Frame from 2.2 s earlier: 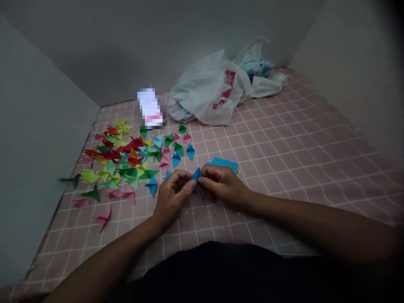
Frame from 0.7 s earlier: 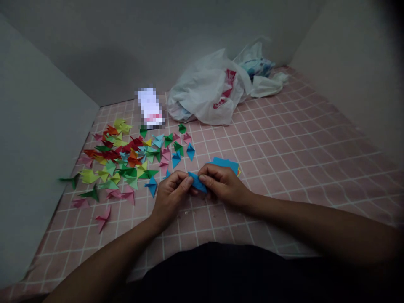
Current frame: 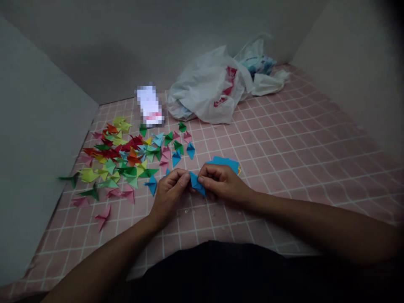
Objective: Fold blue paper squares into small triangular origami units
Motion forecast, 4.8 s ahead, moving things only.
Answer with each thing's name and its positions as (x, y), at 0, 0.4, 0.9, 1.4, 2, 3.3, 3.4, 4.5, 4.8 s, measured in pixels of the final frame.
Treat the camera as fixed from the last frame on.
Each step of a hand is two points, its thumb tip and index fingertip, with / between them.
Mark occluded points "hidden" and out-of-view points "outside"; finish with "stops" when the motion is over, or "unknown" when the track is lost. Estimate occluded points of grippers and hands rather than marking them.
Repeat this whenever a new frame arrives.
left hand: (190, 174)/(191, 183) (191, 176)/(191, 184) (195, 179)/(194, 184) (194, 176)/(194, 185) (196, 179)/(195, 184) (196, 183)/(190, 179) (196, 183)/(191, 179) (192, 181)/(193, 180) (193, 182)/(194, 183)

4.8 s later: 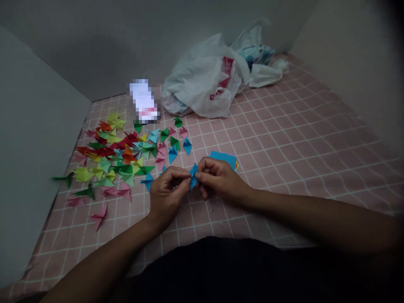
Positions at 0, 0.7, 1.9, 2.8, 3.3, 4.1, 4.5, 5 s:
left hand: (189, 178)/(190, 180) (189, 179)/(189, 182) (195, 175)/(192, 188) (190, 174)/(185, 183) (189, 173)/(185, 180) (190, 173)/(185, 177) (192, 176)/(187, 171) (186, 173)/(185, 175)

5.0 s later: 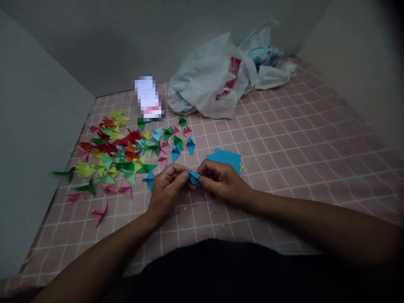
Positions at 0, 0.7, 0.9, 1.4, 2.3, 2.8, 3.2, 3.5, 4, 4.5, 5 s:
left hand: (190, 173)/(188, 175) (187, 171)/(189, 175) (187, 171)/(189, 175) (189, 170)/(190, 172) (190, 169)/(191, 183) (192, 173)/(194, 176) (195, 179)/(194, 178) (192, 177)/(193, 180) (193, 177)/(188, 176) (188, 176)/(185, 182) (191, 182)/(187, 189)
right hand: (196, 179)/(201, 181) (199, 179)/(197, 177) (196, 179)/(197, 175) (194, 176)/(199, 179) (193, 182)/(201, 183) (197, 176)/(201, 178) (196, 176)/(200, 177) (199, 176)/(198, 173) (204, 174)/(203, 174) (200, 179)/(196, 180) (198, 181)/(200, 184)

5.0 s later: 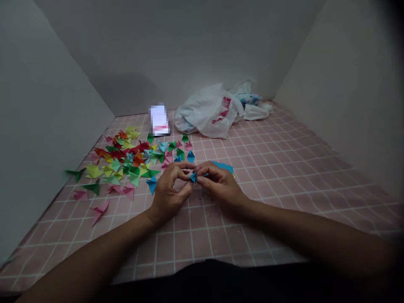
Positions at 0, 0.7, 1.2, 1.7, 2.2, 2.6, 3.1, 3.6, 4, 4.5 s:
folded blue origami paper: (194, 177) (193, 176) (191, 175) (189, 174) (186, 170) (191, 172) (194, 179) stops
left hand: (190, 181)/(187, 185) (191, 179)/(189, 176) (193, 177)/(188, 178) (194, 177)/(185, 175) (189, 173)/(184, 162) (193, 177)/(184, 168) (190, 182)/(193, 172) (189, 181)/(195, 172) stops
right hand: (196, 180)/(198, 182) (195, 178)/(198, 181) (197, 177)/(197, 179) (199, 179)/(191, 180) (199, 177)/(186, 172) (199, 176)/(188, 173) (196, 180)/(193, 181) (198, 178)/(198, 183) (197, 184)/(196, 186) (197, 181)/(196, 180)

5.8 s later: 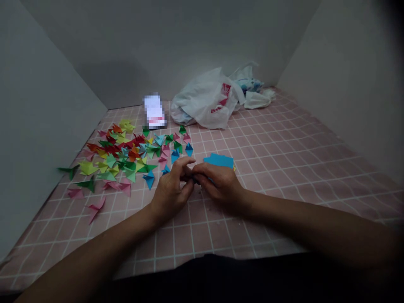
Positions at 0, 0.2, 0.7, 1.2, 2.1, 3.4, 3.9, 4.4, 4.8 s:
folded blue origami paper: (193, 175) (193, 175) (194, 175) (185, 162) (195, 171) (185, 167) (189, 164) (188, 168) (192, 173)
left hand: (189, 180)/(196, 162) (190, 181)/(197, 164) (190, 177)/(192, 161) (186, 163)/(180, 162) (196, 174)/(191, 170) (190, 165)/(183, 164) (188, 164)/(183, 161) (188, 167)/(181, 158) (192, 173)/(186, 162)
right hand: (196, 176)/(187, 177) (197, 176)/(191, 180) (199, 172)/(198, 179) (201, 175)/(197, 180) (199, 169)/(194, 167) (196, 180)/(185, 183) (200, 173)/(190, 176) (202, 165)/(199, 167) (191, 171)/(196, 171)

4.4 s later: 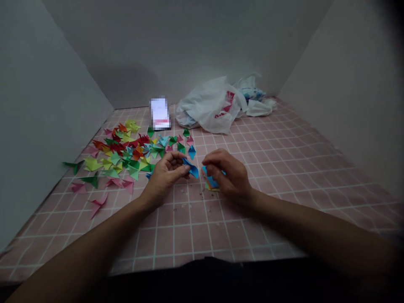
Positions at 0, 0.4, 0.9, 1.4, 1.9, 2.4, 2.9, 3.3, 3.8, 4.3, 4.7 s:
folded blue origami paper: (192, 169) (195, 173) (196, 178) (197, 179) (196, 180) (197, 184) (199, 184) (199, 176) (196, 169) (190, 166) (194, 168)
left hand: (192, 167)/(185, 159) (196, 173)/(190, 163) (198, 178)/(193, 167) (199, 172)/(195, 170) (200, 172)/(194, 174) (199, 176)/(196, 178) (203, 180)/(199, 175) (201, 180)/(197, 175) (196, 175)/(194, 169) (193, 168)/(188, 159) (193, 170)/(186, 164)
right hand: (206, 166)/(203, 167) (194, 172)/(199, 172) (194, 176)/(200, 172) (196, 172)/(201, 174) (196, 173)/(202, 177) (195, 170)/(201, 177) (197, 170)/(204, 177) (198, 168)/(204, 176) (203, 160)/(208, 167) (197, 169)/(205, 173) (193, 181)/(200, 182)

